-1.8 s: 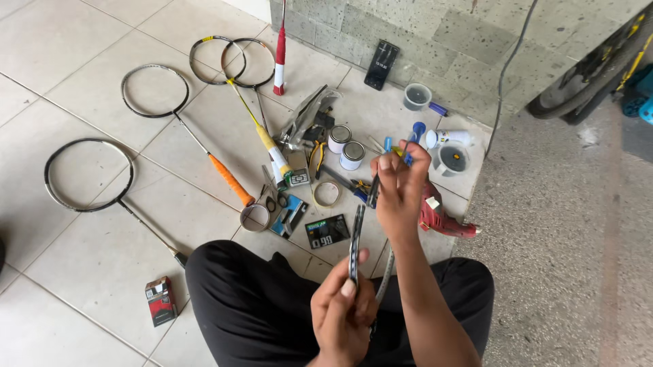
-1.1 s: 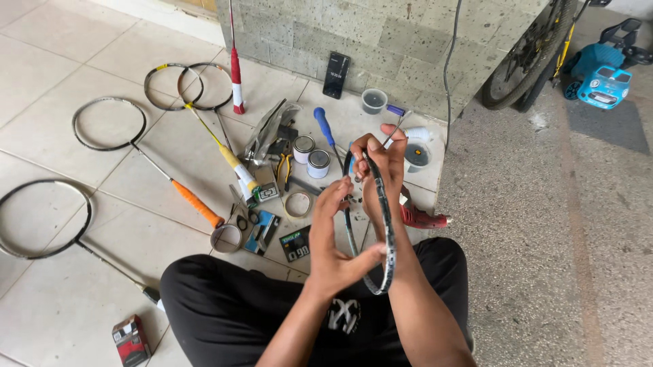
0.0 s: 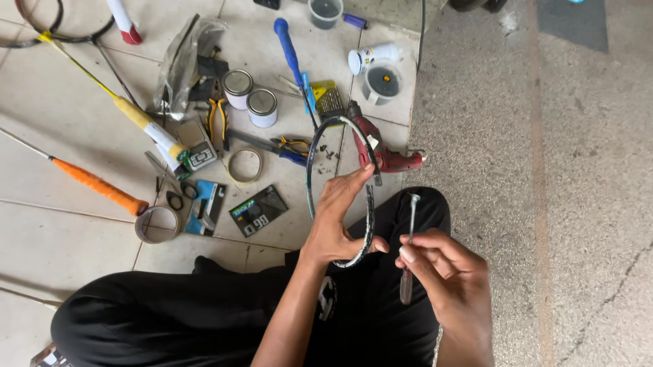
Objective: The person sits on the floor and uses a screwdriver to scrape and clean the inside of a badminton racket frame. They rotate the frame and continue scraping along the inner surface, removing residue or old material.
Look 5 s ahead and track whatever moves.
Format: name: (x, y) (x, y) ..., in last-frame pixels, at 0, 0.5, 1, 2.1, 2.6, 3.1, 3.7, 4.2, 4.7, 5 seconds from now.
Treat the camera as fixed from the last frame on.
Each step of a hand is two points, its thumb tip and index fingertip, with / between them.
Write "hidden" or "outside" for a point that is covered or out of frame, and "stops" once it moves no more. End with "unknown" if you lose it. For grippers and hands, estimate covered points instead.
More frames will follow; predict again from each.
broken badminton racket with blue grip: (341, 163) (341, 165) (337, 163) (334, 163) (328, 164) (326, 164) (327, 165) (328, 165) (319, 163) (317, 163)
screwdriver with clear reddish handle: (409, 251) (395, 254) (392, 251) (387, 242) (393, 254) (386, 254) (378, 246) (378, 248) (377, 259) (373, 257)
left hand: (384, 250)/(372, 170) (378, 250)/(370, 172) (370, 255)/(364, 173) (370, 263)/(361, 171) (360, 258)/(353, 173) (358, 257)/(353, 173) (363, 263)/(355, 171) (354, 252)/(357, 175) (349, 256)/(346, 169) (349, 256)/(347, 169)
right hand: (404, 255)/(404, 243) (386, 250)/(391, 242) (383, 246)/(386, 240) (374, 220)/(380, 219) (383, 243)/(387, 244) (373, 239)/(377, 242) (364, 221)/(367, 221) (369, 220)/(369, 228) (368, 241)/(371, 250) (364, 238)/(365, 242)

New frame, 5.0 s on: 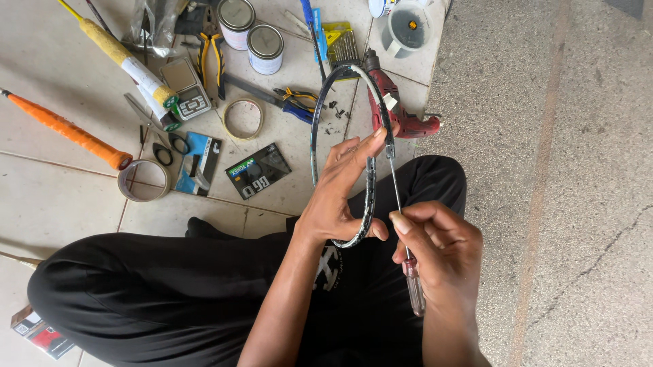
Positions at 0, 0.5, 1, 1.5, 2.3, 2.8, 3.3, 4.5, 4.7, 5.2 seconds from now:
broken badminton racket with blue grip: (348, 124) (349, 123) (347, 124) (360, 125) (363, 127) (235, 123) outside (358, 9) (389, 9) (382, 26)
screwdriver with clear reddish handle: (406, 241) (397, 227) (396, 228) (397, 234) (415, 258) (395, 210) (360, 187) (419, 155) (430, 165) (414, 157)
left hand: (381, 240)/(382, 134) (382, 249)/(378, 135) (375, 249)/(375, 134) (366, 238)/(390, 142) (384, 242)/(393, 138) (201, 232)/(210, 101) outside (367, 116)/(367, 5) (403, 116)/(408, 12) (394, 135)/(398, 54)
right hand: (397, 218)/(396, 222) (393, 202)/(382, 200) (395, 201)/(380, 200) (403, 213)/(389, 206) (419, 250)/(410, 243) (400, 204)/(393, 202) (361, 187)/(353, 181) (424, 148)/(412, 150) (432, 162)/(425, 156) (409, 143)/(405, 155)

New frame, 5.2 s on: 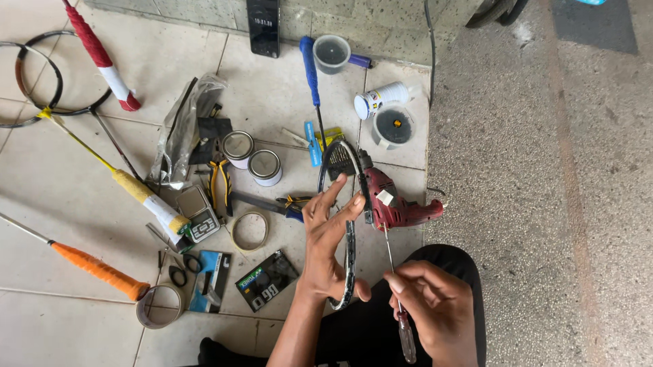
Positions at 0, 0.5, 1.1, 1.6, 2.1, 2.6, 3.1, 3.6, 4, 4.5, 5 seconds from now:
screwdriver with clear reddish handle: (397, 294) (388, 292) (387, 294) (392, 296) (390, 298) (397, 300) (394, 298) (391, 298) (394, 299) (389, 298) (386, 303)
left hand: (363, 294)/(363, 203) (359, 300)/(360, 203) (376, 274)/(374, 208) (367, 301)/(371, 205) (373, 283)/(376, 207) (365, 289)/(371, 205) (366, 292)/(373, 206) (368, 276)/(378, 208) (365, 298)/(374, 207) (363, 290)/(370, 206) (353, 283)/(365, 207)
right hand: (389, 281)/(389, 290) (380, 283)/(381, 292) (381, 275)/(373, 280) (390, 270)/(380, 271) (381, 275)/(385, 286) (397, 289)/(384, 288) (388, 272)/(381, 273) (389, 269)/(382, 274) (391, 275)/(382, 276) (386, 265)/(377, 270) (386, 283)/(375, 287)

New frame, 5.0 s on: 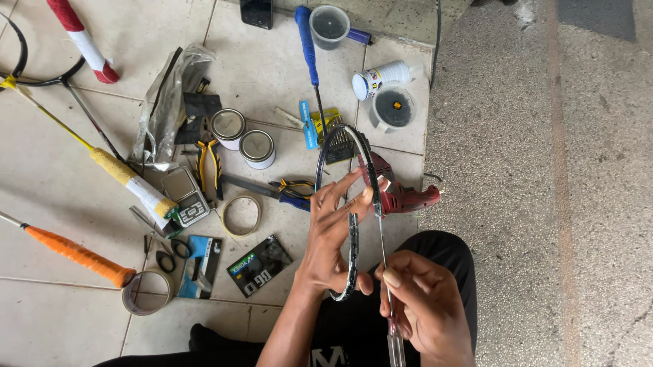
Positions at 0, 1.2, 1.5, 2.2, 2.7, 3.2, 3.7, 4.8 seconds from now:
broken badminton racket with blue grip: (345, 177) (343, 179) (343, 178) (332, 176) (332, 176) (337, 179) stops
left hand: (359, 276)/(372, 194) (364, 263)/(368, 195) (362, 262)/(369, 193) (346, 295)/(357, 190) (349, 268)/(356, 191) (361, 269)/(365, 194) (363, 272)/(365, 192) (359, 268)/(369, 194)
right hand: (390, 273)/(377, 277) (386, 259)/(373, 259) (390, 275)/(382, 267) (394, 282)/(380, 287) (385, 280)/(375, 289) (386, 261)/(370, 263) (383, 266)/(370, 271) (387, 260)/(380, 258)

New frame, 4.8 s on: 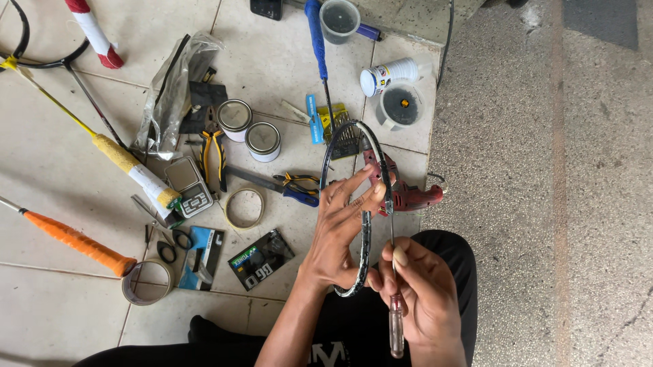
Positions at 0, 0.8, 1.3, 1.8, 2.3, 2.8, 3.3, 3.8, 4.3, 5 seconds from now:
broken badminton racket with blue grip: (353, 173) (352, 175) (353, 177) (348, 177) (342, 176) (345, 175) (349, 177) (342, 174) (338, 174) (343, 177)
screwdriver with clear reddish handle: (395, 283) (408, 288) (392, 289) (406, 286) (392, 293) (394, 292) (401, 290) (391, 299) (386, 289) (390, 291)
left hand: (372, 265)/(383, 191) (367, 270)/(380, 191) (380, 263)/(384, 192) (366, 273)/(379, 192) (362, 274)/(370, 189) (367, 262)/(375, 189) (370, 260)/(381, 194) (356, 281)/(370, 189) (360, 276)/(368, 187) (372, 277)/(379, 194)
right hand: (397, 258)/(390, 255) (402, 273)/(399, 265) (394, 258)/(379, 264) (398, 287)/(400, 268) (398, 275)/(384, 285) (395, 266)/(384, 269) (405, 281)/(394, 264) (397, 291)/(386, 293) (390, 272)/(375, 281) (389, 256)/(377, 263)

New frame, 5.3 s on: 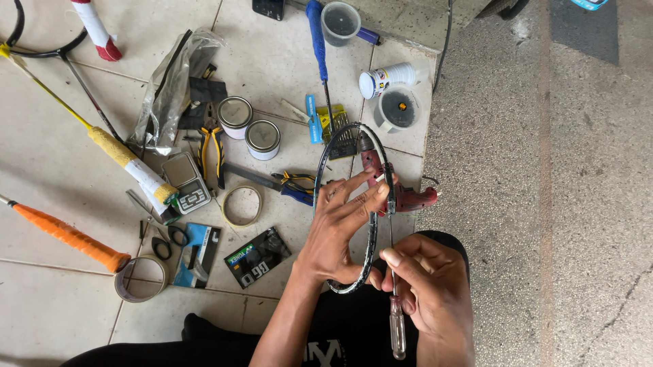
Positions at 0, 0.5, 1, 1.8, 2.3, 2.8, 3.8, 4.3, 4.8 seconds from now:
broken badminton racket with blue grip: (351, 174) (349, 174) (344, 174) (348, 173) (347, 173) (339, 146) (356, 95) (404, 112) (421, 118)
screwdriver with clear reddish handle: (394, 285) (392, 281) (394, 292) (391, 285) (404, 291) (414, 277) (550, 190) (543, 222) (535, 222)
left hand: (377, 272)/(386, 191) (371, 278)/(384, 192) (369, 285)/(375, 188) (374, 275)/(382, 189) (372, 278)/(382, 188) (372, 258)/(372, 143) (427, 178)/(391, 43) (480, 204)/(452, 77) (491, 212)/(466, 96)
right hand: (389, 253)/(392, 263) (386, 252)/(387, 255) (390, 274)/(394, 280) (385, 250)/(392, 260) (396, 260)/(397, 273) (416, 261)/(407, 264) (564, 207)/(562, 188) (526, 210)/(555, 210) (494, 196)/(517, 192)

